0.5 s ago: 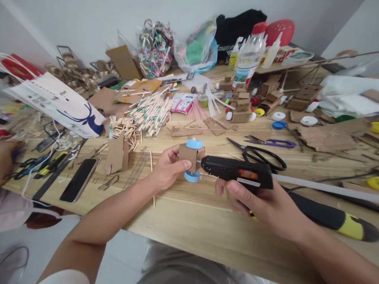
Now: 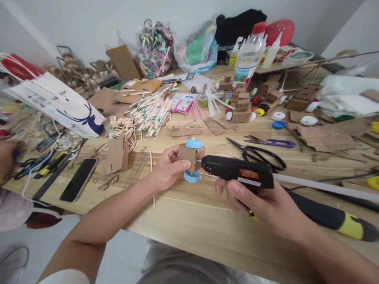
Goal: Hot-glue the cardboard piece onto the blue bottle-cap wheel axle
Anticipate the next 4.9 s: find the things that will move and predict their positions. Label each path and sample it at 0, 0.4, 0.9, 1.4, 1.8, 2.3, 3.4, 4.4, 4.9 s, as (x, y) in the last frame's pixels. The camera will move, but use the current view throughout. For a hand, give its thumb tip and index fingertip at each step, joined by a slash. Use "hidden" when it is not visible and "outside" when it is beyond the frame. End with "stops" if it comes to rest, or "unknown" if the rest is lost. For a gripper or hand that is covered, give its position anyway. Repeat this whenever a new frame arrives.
black hot glue gun: (239, 172) (233, 175) (232, 176) (237, 172) (247, 168) (245, 171) (241, 172) stops
long translucent glue stick: (326, 187) (322, 186) (325, 189) (330, 189) (338, 192) (333, 205) (330, 212) (332, 217) (330, 213)
left hand: (194, 162)/(191, 156) (190, 158)/(188, 154) (190, 157)/(188, 156) (193, 160)/(193, 155) (199, 167)/(193, 161) (198, 165)/(195, 150) (199, 164)/(192, 146) (199, 163)/(192, 147) (196, 161)/(189, 144)
right hand: (224, 180)/(222, 195) (222, 184)/(223, 197) (221, 184)/(223, 199) (223, 180)/(222, 193) (232, 176)/(229, 189) (224, 177)/(223, 183) (216, 176)/(223, 183) (216, 176)/(222, 183) (217, 175)/(216, 179)

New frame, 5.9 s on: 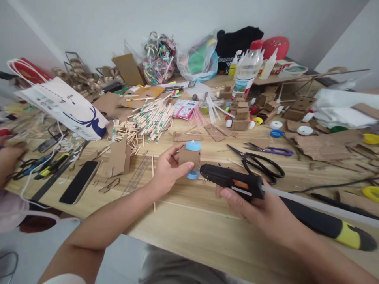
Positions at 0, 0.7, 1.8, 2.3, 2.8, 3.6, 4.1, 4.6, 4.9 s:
black hot glue gun: (233, 181) (259, 166) (258, 164) (258, 163) (256, 164) (254, 164) stops
cardboard piece with blue bottle-cap wheels: (191, 159) (193, 163) (193, 164) (195, 164) (190, 160) (182, 149) (183, 151) (183, 147) (185, 153)
long translucent glue stick: (321, 206) (344, 204) (343, 202) (345, 202) (339, 199) (332, 197) (332, 196) stops
left hand: (197, 163)/(189, 145) (196, 172)/(192, 154) (195, 166)/(193, 162) (195, 165)/(195, 162) (194, 160)/(193, 158) (180, 155)/(182, 144) (181, 157)/(184, 145) (186, 156)/(182, 141) (190, 159)/(187, 147)
right hand: (215, 185)/(219, 191) (223, 168)/(225, 171) (225, 166)/(225, 170) (225, 166)/(224, 169) (224, 168)/(225, 172) (222, 168)/(224, 172) stops

